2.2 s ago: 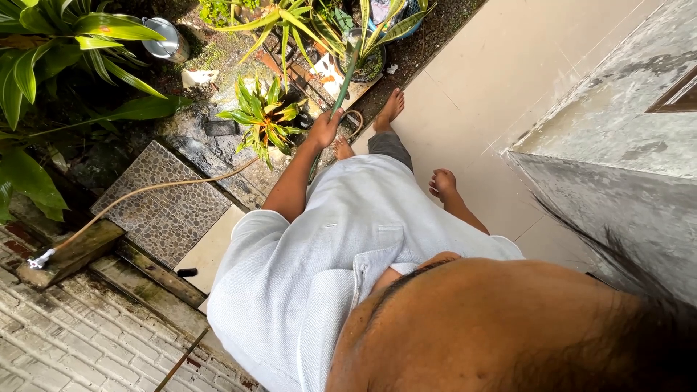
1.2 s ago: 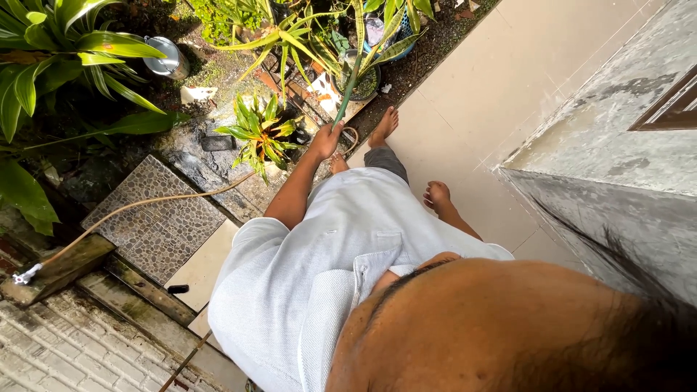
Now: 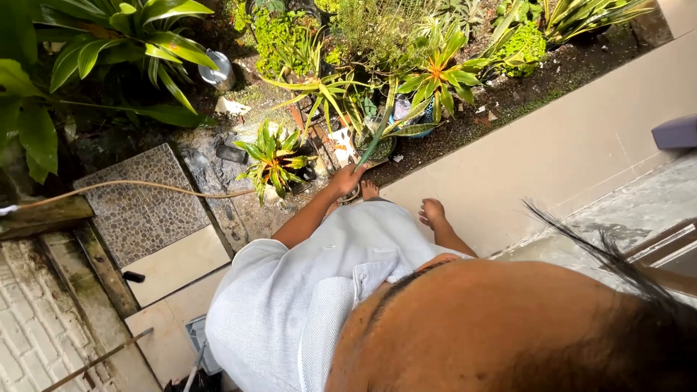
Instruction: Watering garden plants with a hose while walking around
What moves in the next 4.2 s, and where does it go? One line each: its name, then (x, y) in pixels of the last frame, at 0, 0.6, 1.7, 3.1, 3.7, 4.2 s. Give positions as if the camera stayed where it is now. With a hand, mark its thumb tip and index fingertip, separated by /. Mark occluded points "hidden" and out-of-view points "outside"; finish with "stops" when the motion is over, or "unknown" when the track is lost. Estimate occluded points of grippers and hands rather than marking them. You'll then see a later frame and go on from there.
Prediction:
green garden hose with nozzle: (372, 145) (376, 127) (343, 70) (336, 58) (342, 55) (342, 62)
left hand: (365, 164)/(362, 179) (370, 153)/(369, 167) (345, 90)/(345, 103) (339, 78)/(339, 91) (345, 74)/(345, 88) (348, 81)/(351, 93)
right hand: (422, 199)/(425, 198) (426, 188)/(428, 188) (449, 194)/(449, 196) (448, 189)/(447, 190) (443, 192)/(442, 193) (386, 137)/(383, 133)

